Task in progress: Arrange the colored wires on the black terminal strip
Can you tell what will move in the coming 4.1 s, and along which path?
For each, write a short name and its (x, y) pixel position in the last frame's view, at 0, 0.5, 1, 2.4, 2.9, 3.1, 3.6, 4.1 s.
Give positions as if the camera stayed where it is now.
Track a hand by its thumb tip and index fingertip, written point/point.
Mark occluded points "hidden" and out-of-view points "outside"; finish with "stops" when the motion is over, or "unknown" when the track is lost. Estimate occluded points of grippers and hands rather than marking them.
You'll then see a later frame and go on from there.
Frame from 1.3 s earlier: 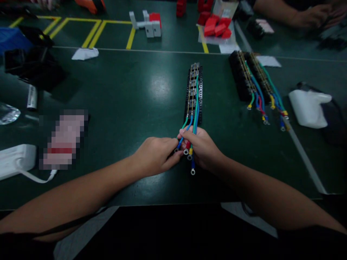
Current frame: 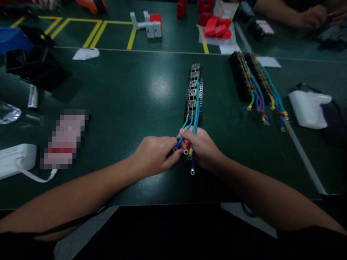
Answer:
left hand: (182, 152)/(172, 153) (181, 152)/(172, 154) (182, 153)/(173, 153) (178, 143)/(172, 146) (176, 142)/(170, 146) (177, 142)/(169, 146) (179, 145)/(172, 143) (177, 141)/(170, 145)

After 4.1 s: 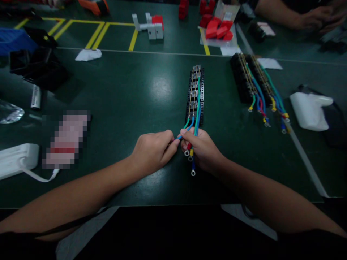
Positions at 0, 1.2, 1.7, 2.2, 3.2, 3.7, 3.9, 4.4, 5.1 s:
left hand: (178, 142)/(171, 146) (180, 149)/(172, 152) (182, 150)/(173, 154) (181, 151)/(174, 154) (181, 154)/(176, 154) (182, 154)/(177, 153) (182, 155)/(176, 154) (183, 153)/(176, 155) (180, 144)/(172, 155)

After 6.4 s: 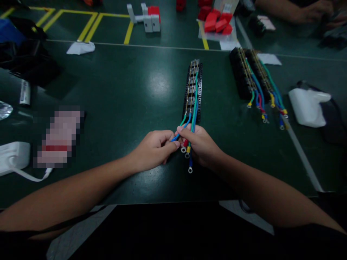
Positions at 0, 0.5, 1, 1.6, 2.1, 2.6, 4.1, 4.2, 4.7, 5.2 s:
left hand: (181, 143)/(172, 151) (182, 144)/(172, 152) (184, 148)/(178, 154) stops

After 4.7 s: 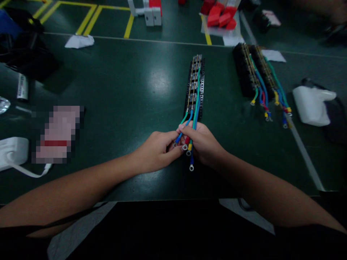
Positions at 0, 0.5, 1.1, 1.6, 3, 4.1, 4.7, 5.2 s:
left hand: (184, 148)/(180, 150) (184, 148)/(180, 150) (184, 149)/(180, 150) (184, 149)/(180, 149) (181, 142)/(174, 145) (177, 141)/(170, 142) stops

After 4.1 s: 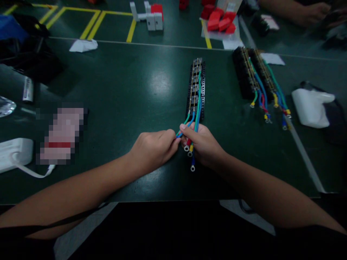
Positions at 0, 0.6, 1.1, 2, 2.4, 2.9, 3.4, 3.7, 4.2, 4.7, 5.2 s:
left hand: (179, 142)/(171, 144) (178, 140)/(170, 142) (179, 142)/(173, 142) (178, 140)/(170, 143) (178, 140)/(171, 143) (179, 142)/(171, 144) (174, 136)/(168, 140) (172, 131)/(162, 137) (167, 125)/(158, 130) (169, 127)/(167, 124) (179, 144)/(176, 139)

